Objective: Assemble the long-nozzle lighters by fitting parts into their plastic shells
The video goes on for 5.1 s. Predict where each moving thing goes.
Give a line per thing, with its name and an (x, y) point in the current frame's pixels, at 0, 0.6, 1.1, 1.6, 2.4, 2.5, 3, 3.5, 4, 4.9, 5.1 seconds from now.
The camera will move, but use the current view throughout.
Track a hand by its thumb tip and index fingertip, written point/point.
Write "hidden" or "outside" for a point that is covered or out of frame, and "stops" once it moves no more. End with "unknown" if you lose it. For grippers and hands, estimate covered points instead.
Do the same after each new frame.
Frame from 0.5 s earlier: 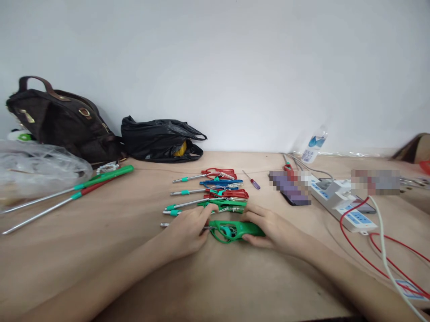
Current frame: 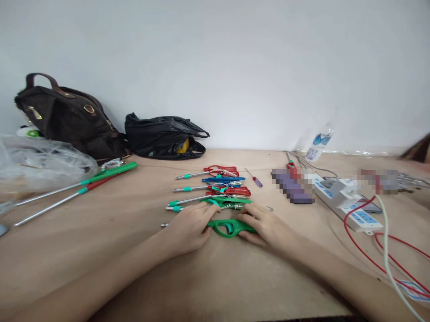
green long-nozzle lighter: (216, 227) (218, 226) (218, 225) (218, 226) (220, 225) (220, 225) (218, 220) (220, 219) (226, 226) (243, 194) (243, 195)
metal lighter nozzle with wires: (196, 206) (196, 206) (196, 206) (196, 206) (196, 206) (196, 206) (196, 206) (196, 206) (196, 206) (196, 206) (205, 209)
left hand: (205, 226)/(219, 215) (207, 225)/(211, 229) (206, 225)/(210, 228) (207, 225)/(210, 228) (211, 223)/(211, 229) (210, 223)/(211, 228) (210, 220)/(213, 224) (213, 214)/(214, 221) (221, 217)/(220, 232) (200, 193)/(204, 192) (201, 202)/(203, 205)
right hand: (240, 232)/(236, 223) (239, 233)/(234, 224) (239, 230)/(233, 221) (240, 230)/(234, 222) (239, 232)/(235, 223) (239, 232)/(236, 223) (240, 231)/(238, 222) (237, 230)/(235, 225) (230, 225)/(227, 228) (244, 202)/(248, 208) (245, 203)/(249, 209)

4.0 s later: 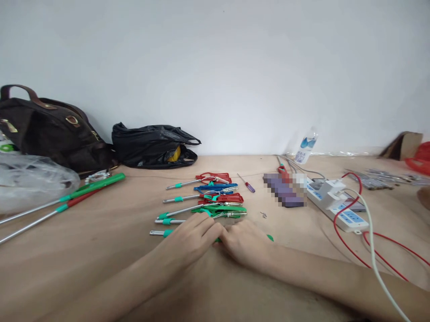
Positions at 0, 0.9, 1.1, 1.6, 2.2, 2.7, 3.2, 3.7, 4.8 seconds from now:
green long-nozzle lighter: (219, 238) (236, 202) (236, 203) (235, 206) (231, 218) (227, 228) (224, 231) stops
left hand: (213, 229)/(212, 245) (190, 205)/(196, 203) (192, 214)/(195, 216) (190, 218)/(195, 218) (199, 209)/(199, 198) (217, 222)/(207, 224) (221, 228)/(210, 237) (213, 226)/(209, 240) (216, 226)/(210, 232)
right hand: (224, 236)/(221, 240) (237, 211)/(241, 216) (238, 211)/(242, 218) (236, 215)/(239, 222) (233, 227)/(239, 224) (235, 223)/(236, 230) (234, 225)/(233, 237) (228, 226)/(227, 232) (226, 225)/(228, 234)

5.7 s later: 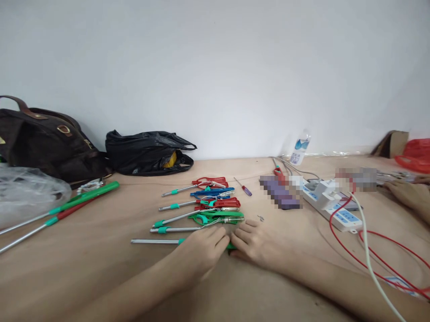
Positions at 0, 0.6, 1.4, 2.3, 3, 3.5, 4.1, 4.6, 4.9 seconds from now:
small purple-handled screwdriver: (244, 188) (244, 188) (244, 188) (244, 188) (247, 182) (241, 191) (235, 199) stops
left hand: (217, 249)/(225, 252) (217, 247)/(230, 241) (215, 247)/(230, 241) (216, 246)/(229, 241) (213, 246)/(229, 241) (211, 239)/(225, 236) stops
right hand: (228, 251)/(235, 246) (262, 214)/(261, 221) (233, 231)/(235, 237) (233, 234)/(237, 238) (247, 180)/(251, 181) (240, 188)/(241, 187) (233, 199)/(235, 201) (233, 201)/(234, 202) (232, 205)/(232, 204)

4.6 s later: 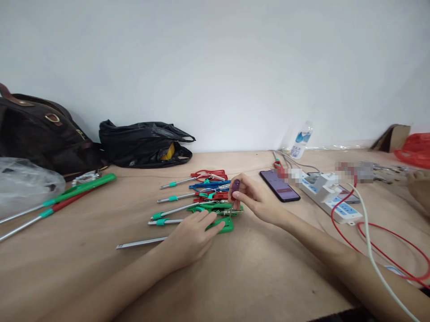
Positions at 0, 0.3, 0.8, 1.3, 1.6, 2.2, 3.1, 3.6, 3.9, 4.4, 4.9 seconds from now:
right hand: (232, 193)/(233, 193) (232, 197)/(231, 196) (230, 200)/(229, 197) (229, 201)/(235, 202) (220, 194)/(226, 195) (224, 194)/(227, 194) (236, 191)/(241, 197) (232, 195)/(233, 198) stops

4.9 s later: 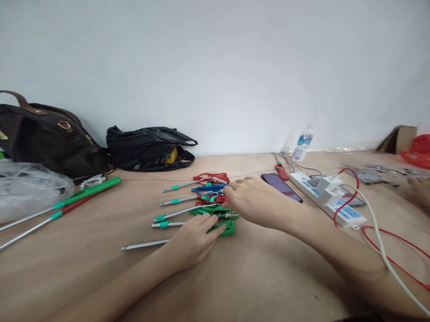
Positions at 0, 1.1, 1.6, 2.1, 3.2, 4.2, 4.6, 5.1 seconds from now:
green long-nozzle lighter: (190, 237) (189, 237) (189, 237) (190, 237) (189, 240) (195, 249) stops
left hand: (214, 233)/(226, 230) (215, 233)/(225, 231) (215, 234)/(226, 231) (214, 232)/(226, 230) (214, 235)/(226, 231) (221, 253)/(235, 248) (206, 226)/(209, 226) (201, 227)/(203, 225)
right hand: (231, 199)/(233, 201) (233, 199)/(239, 204) (229, 199)/(237, 199) (238, 196)/(238, 200) (227, 198)/(236, 201) (250, 191)/(250, 190) (235, 211)/(235, 208) (241, 220)/(234, 214)

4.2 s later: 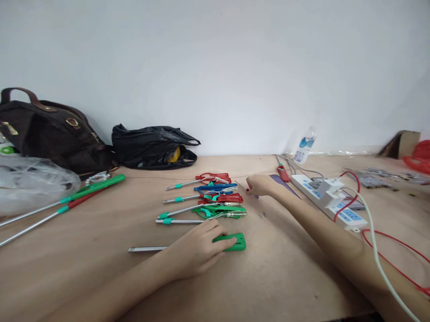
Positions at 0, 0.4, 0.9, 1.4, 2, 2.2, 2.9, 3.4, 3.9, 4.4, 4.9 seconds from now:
metal lighter nozzle with wires: (188, 221) (190, 219) (190, 220) (190, 220) (190, 220) (190, 221) (191, 226) (188, 212) (192, 210) (193, 212) (189, 213)
left hand: (223, 250)/(237, 246) (208, 224)/(212, 224) (204, 225)/(206, 223) (203, 222)/(206, 223) (205, 225)/(206, 223) (204, 227)/(206, 224) (201, 228)/(202, 233) (199, 209)/(202, 218) (204, 211)/(203, 214) (206, 213)/(197, 221) (199, 215)/(192, 223)
right hand: (252, 191)/(252, 190) (237, 210)/(237, 207) (243, 219)/(236, 214) (236, 211)/(234, 211) (233, 210)/(237, 210) (235, 222)/(236, 218) (237, 219)/(236, 220) (228, 215)/(228, 213) (226, 211)/(229, 213) (226, 215)/(231, 215) (225, 215)/(225, 215)

